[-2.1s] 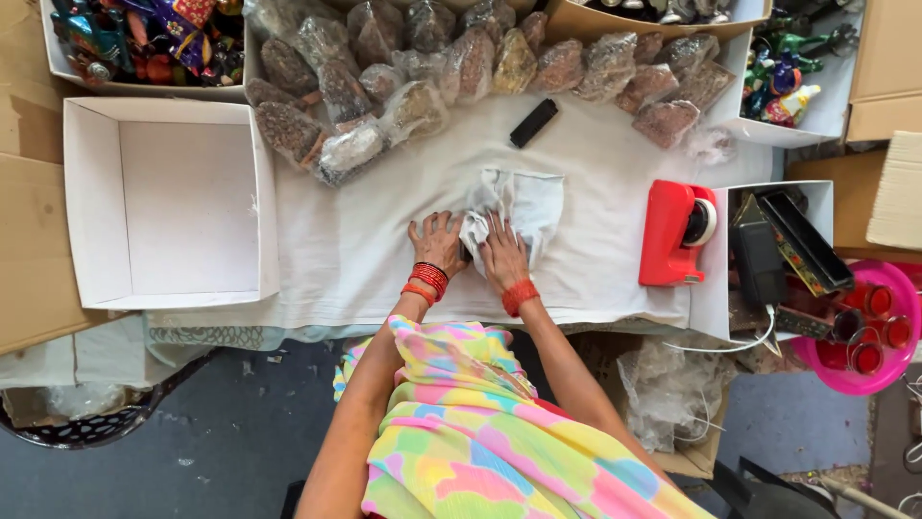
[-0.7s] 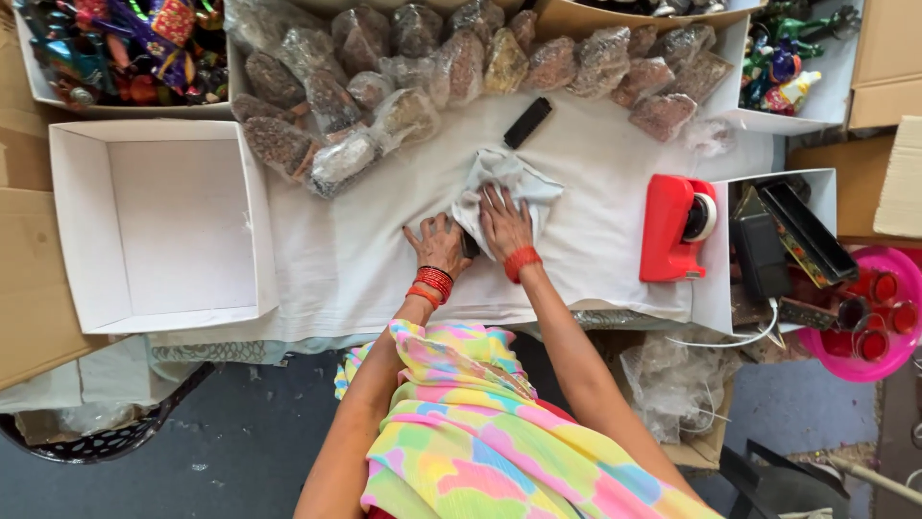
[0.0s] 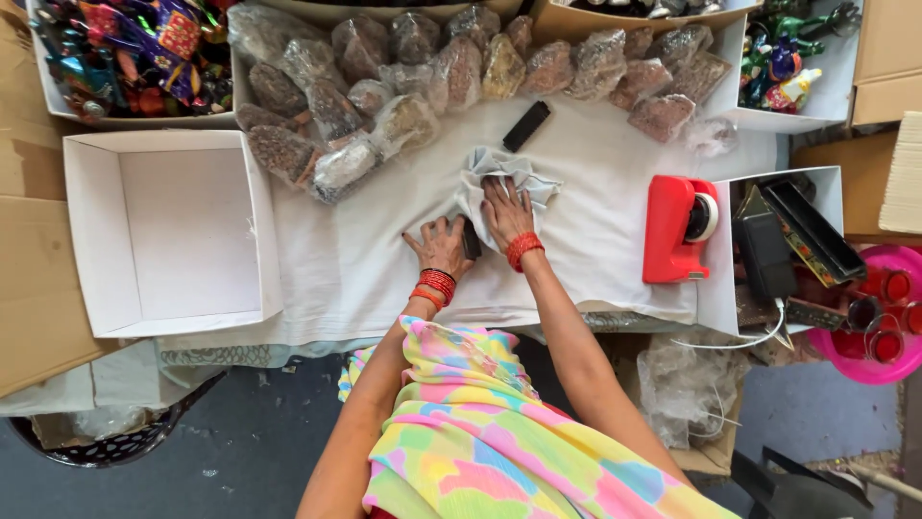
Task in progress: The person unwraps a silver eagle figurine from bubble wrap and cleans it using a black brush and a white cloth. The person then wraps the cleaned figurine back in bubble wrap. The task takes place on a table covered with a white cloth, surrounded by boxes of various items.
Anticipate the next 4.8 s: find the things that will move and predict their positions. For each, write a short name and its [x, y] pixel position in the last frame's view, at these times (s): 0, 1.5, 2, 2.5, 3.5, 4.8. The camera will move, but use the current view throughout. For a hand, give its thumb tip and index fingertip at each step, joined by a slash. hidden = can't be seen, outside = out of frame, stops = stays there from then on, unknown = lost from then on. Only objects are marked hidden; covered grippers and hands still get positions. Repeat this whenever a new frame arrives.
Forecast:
white cleaning cloth: [504, 179] [503, 178] [504, 180] [507, 198] [506, 180] [540, 227]
right hand: [484, 204]/[485, 177] [481, 214]/[483, 188] [505, 201]/[489, 171] [507, 229]/[492, 201] [514, 199]/[516, 193] [521, 255]/[525, 252]

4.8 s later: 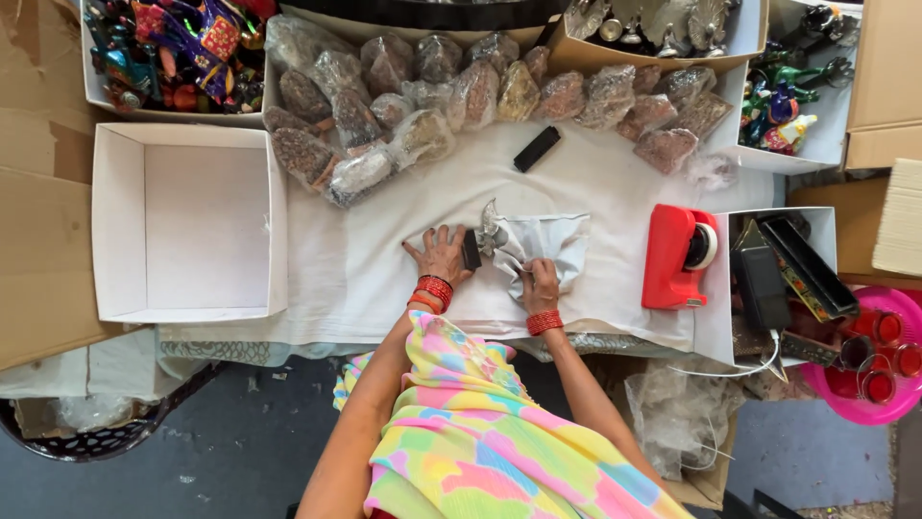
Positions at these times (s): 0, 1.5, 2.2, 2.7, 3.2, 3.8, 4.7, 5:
white cleaning cloth: [543, 244] [531, 228] [533, 227] [535, 245] [535, 255] [532, 245] [522, 222] [521, 222]
right hand: [523, 271]/[527, 268] [495, 255]/[497, 250] [492, 246]/[496, 242] [499, 259]/[506, 255] [521, 276]/[526, 274] [513, 269]/[517, 266] [489, 233]/[495, 231] [499, 249]/[492, 237]

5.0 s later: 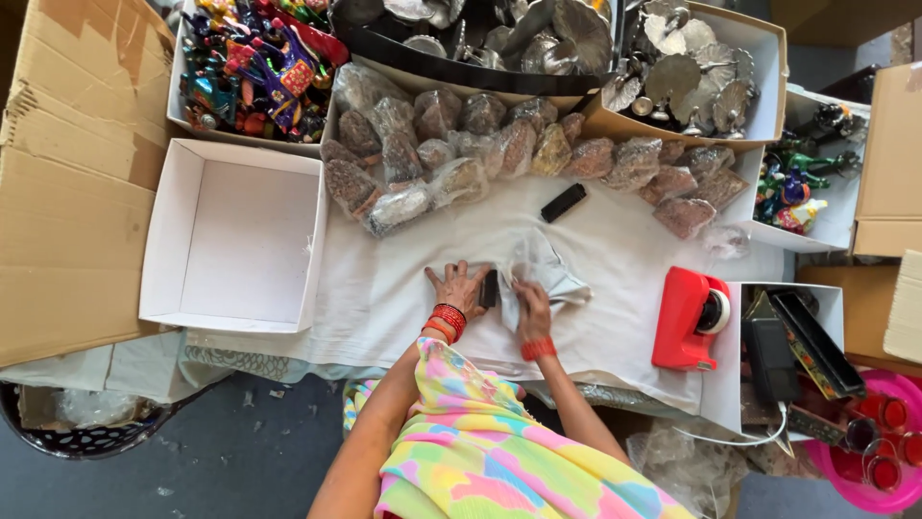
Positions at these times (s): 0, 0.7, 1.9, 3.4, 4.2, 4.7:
white cleaning cloth: [545, 271] [536, 292] [533, 266] [520, 264] [511, 290] [514, 263]
right hand: [520, 294]/[515, 283] [525, 317]/[518, 308] [522, 278]/[526, 276] [530, 265]/[525, 250] [513, 289]/[509, 281] [525, 260]/[521, 254]

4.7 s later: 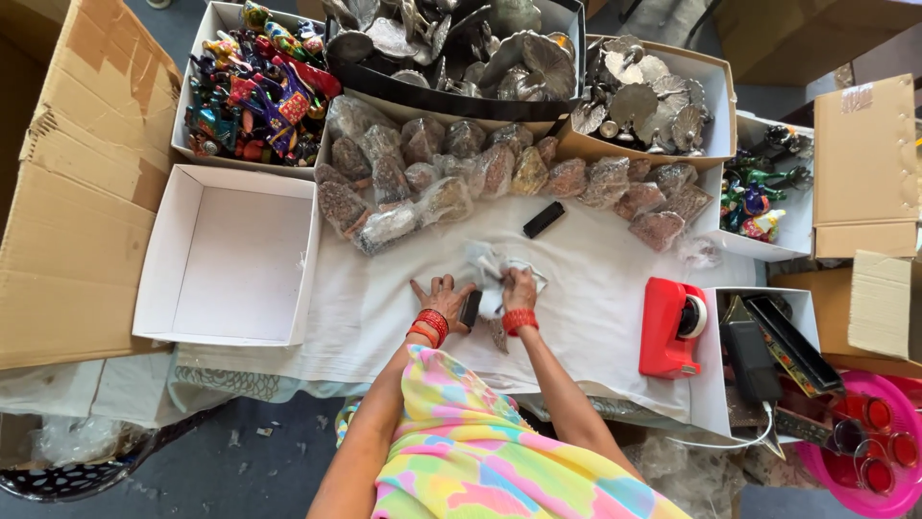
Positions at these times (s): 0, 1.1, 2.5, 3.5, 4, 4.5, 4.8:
white cleaning cloth: [500, 281] [494, 287] [504, 297] [501, 293] [503, 289] [510, 324] [499, 293]
silver eagle figurine on black base: [471, 307] [473, 306] [476, 309] [472, 305] [477, 304] [497, 300] [475, 304]
right hand: [510, 278]/[506, 272] [504, 283]/[499, 280] [514, 310]/[508, 304] [505, 309]/[496, 292] [508, 302]/[497, 287] [527, 336]/[515, 325] [504, 302]/[495, 292]

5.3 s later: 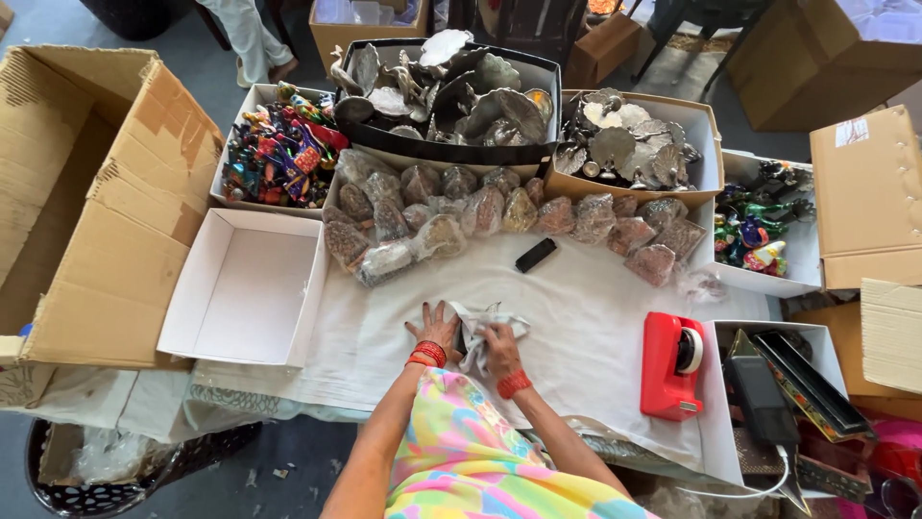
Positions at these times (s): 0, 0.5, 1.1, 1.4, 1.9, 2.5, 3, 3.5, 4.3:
white cleaning cloth: [484, 326] [488, 353] [492, 357] [487, 337] [504, 363] [488, 321] [484, 370] [559, 339] [496, 335]
silver eagle figurine on black base: [460, 336] [475, 329] [476, 333] [466, 342] [479, 338] [466, 347] [480, 345] [511, 340] [476, 345]
left hand: [459, 360]/[460, 311] [458, 359]/[459, 315] [461, 365]/[460, 317] [463, 365]/[461, 319] [465, 366]/[463, 320] [461, 370]/[458, 326] [460, 367]/[465, 326] [514, 351]/[479, 353] [478, 364]/[457, 331]
right hand: [489, 341]/[479, 329] [505, 368]/[490, 355] [505, 364]/[493, 353] [494, 347]/[483, 335] [514, 378]/[502, 367] [479, 339]/[476, 318] [488, 397]/[474, 384] [572, 363]/[572, 349] [514, 356]/[507, 334]

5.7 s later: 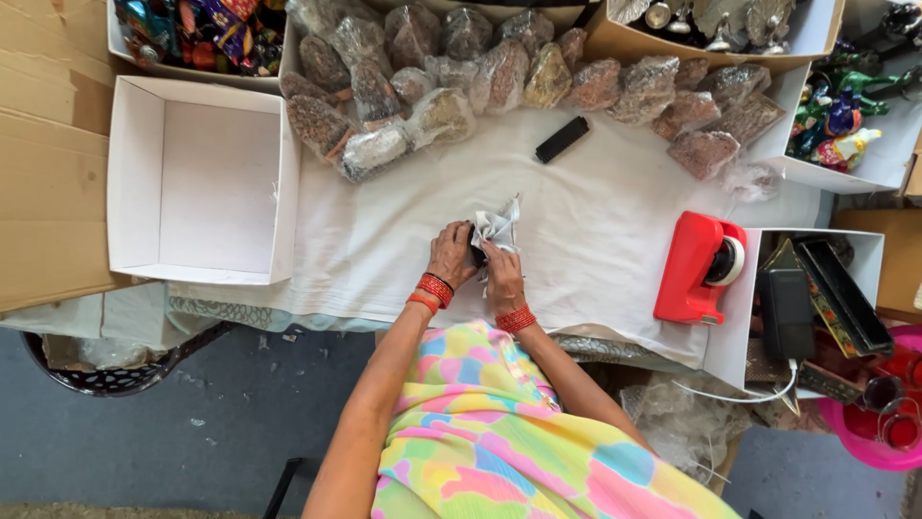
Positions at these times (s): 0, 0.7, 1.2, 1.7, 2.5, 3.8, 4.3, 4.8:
white cleaning cloth: [497, 231] [493, 226] [498, 195] [504, 257] [497, 237] [509, 280] [507, 241] [505, 245]
silver eagle figurine on black base: [477, 248] [472, 246] [468, 230] [487, 237] [472, 237] [487, 241] [470, 245] [469, 247]
right hand: [491, 261]/[484, 241] [480, 253]/[478, 235] [475, 221]/[467, 205] [496, 281]/[489, 257] [495, 262]/[487, 239] [500, 313]/[502, 282] [488, 255]/[479, 229] [488, 262]/[484, 234]

